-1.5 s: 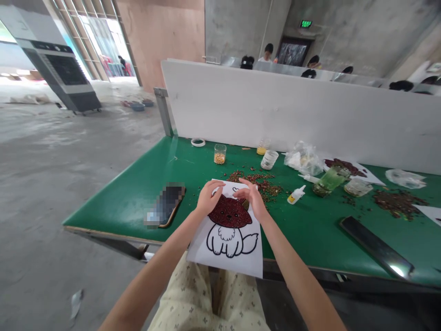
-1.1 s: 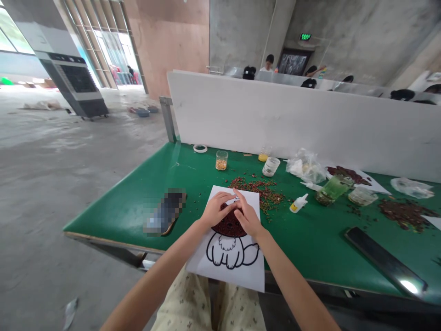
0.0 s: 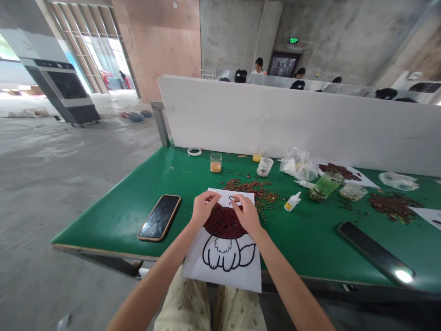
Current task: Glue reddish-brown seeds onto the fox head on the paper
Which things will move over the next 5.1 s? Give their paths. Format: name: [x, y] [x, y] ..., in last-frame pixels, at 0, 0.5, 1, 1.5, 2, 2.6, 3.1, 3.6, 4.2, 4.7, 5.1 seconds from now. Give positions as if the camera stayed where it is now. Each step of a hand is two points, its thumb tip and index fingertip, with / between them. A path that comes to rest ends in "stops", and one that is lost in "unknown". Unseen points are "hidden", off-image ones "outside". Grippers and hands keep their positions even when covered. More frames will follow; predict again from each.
left hand: [219, 196]/[220, 199] [207, 188]/[208, 197] [209, 192]/[211, 193] [209, 193]/[205, 198] stops
right hand: [233, 202]/[231, 198] [236, 200]/[237, 207] [233, 203]/[234, 209] [234, 202]/[234, 208] [235, 203]/[233, 208] [233, 203]/[237, 210] [235, 203]/[236, 209] [236, 202]/[236, 208] [237, 202]/[234, 205] [238, 201]/[234, 201] [238, 202]/[236, 205]

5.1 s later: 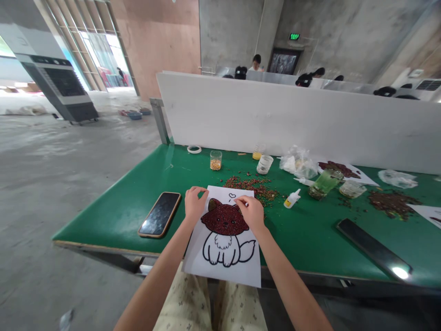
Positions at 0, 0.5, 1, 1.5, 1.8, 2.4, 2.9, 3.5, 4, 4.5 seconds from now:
left hand: [206, 191]/[208, 193] [206, 192]/[208, 193] [206, 192]/[208, 193] [207, 192]/[208, 194] [207, 192]/[208, 194] [205, 192]/[208, 192] [199, 197]/[206, 190] [203, 198]/[206, 192] [200, 195]/[202, 194] [200, 190]/[200, 192]
right hand: [237, 199]/[235, 203] [235, 200]/[237, 206] [239, 199]/[236, 201] [243, 199]/[238, 196] [248, 196]/[244, 189] [246, 197]/[244, 194] [243, 198]/[243, 196] stops

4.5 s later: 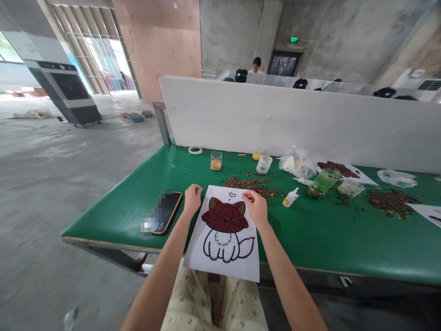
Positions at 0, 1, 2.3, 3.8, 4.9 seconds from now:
left hand: [201, 189]/[201, 191] [199, 186]/[194, 183] [198, 189]/[198, 184] [194, 187]/[195, 181] [191, 181]/[192, 184]
right hand: [244, 196]/[242, 196] [244, 195]/[242, 197] [263, 191]/[258, 191] stops

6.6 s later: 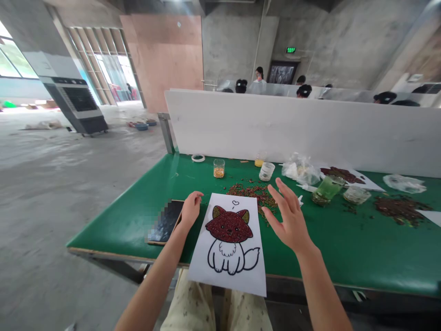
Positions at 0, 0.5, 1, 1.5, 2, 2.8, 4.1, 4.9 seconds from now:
smartphone in orange case: [167, 222] [167, 222] [167, 222] [167, 222] [167, 222] [166, 223] [249, 206] [248, 220]
left hand: [199, 198]/[203, 197] [206, 202]/[205, 202] [203, 198]/[203, 201] [205, 198]/[201, 197] [214, 196]/[214, 195] [180, 213]/[168, 206] [253, 214]/[240, 192] [238, 219]/[250, 218]
right hand: [264, 207]/[265, 186] [258, 199]/[255, 186] [259, 198]/[258, 188] [260, 198]/[257, 193] [236, 207]/[233, 204] [249, 205]/[244, 205] [264, 193]/[248, 191] [267, 196]/[249, 193]

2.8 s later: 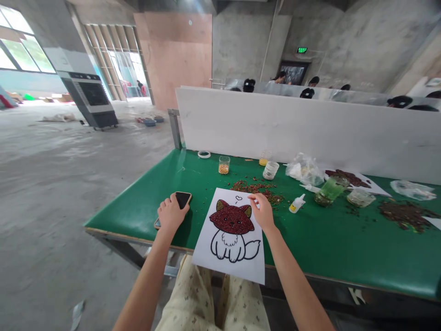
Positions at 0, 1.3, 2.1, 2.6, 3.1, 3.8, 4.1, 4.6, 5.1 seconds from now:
smartphone in orange case: [174, 210] [252, 198] [250, 211] [255, 215] [243, 210] [181, 206] stops
left hand: [186, 203]/[175, 195] [256, 207]/[244, 186] [241, 210]/[252, 210] [252, 234]/[253, 212] [233, 208]/[244, 205] [188, 199]/[177, 190] [189, 201]/[180, 187] [208, 192]/[212, 183] [211, 197]/[218, 192]
right hand: [252, 199]/[247, 199] [268, 188]/[252, 186] [270, 191]/[252, 188] unknown

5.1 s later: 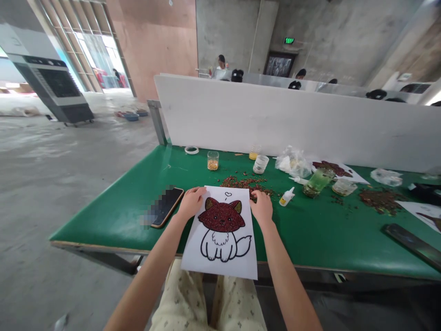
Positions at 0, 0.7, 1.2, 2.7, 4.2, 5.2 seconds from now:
left hand: [200, 196]/[207, 190] [204, 196]/[208, 193] [205, 196]/[210, 194] [238, 227]/[234, 248] [196, 181]/[198, 181] [198, 189]/[201, 184]
right hand: [252, 200]/[251, 196] [259, 192]/[257, 193] [264, 192]/[263, 191] [243, 235]/[243, 242] [257, 184]/[256, 189] [252, 176]/[250, 176]

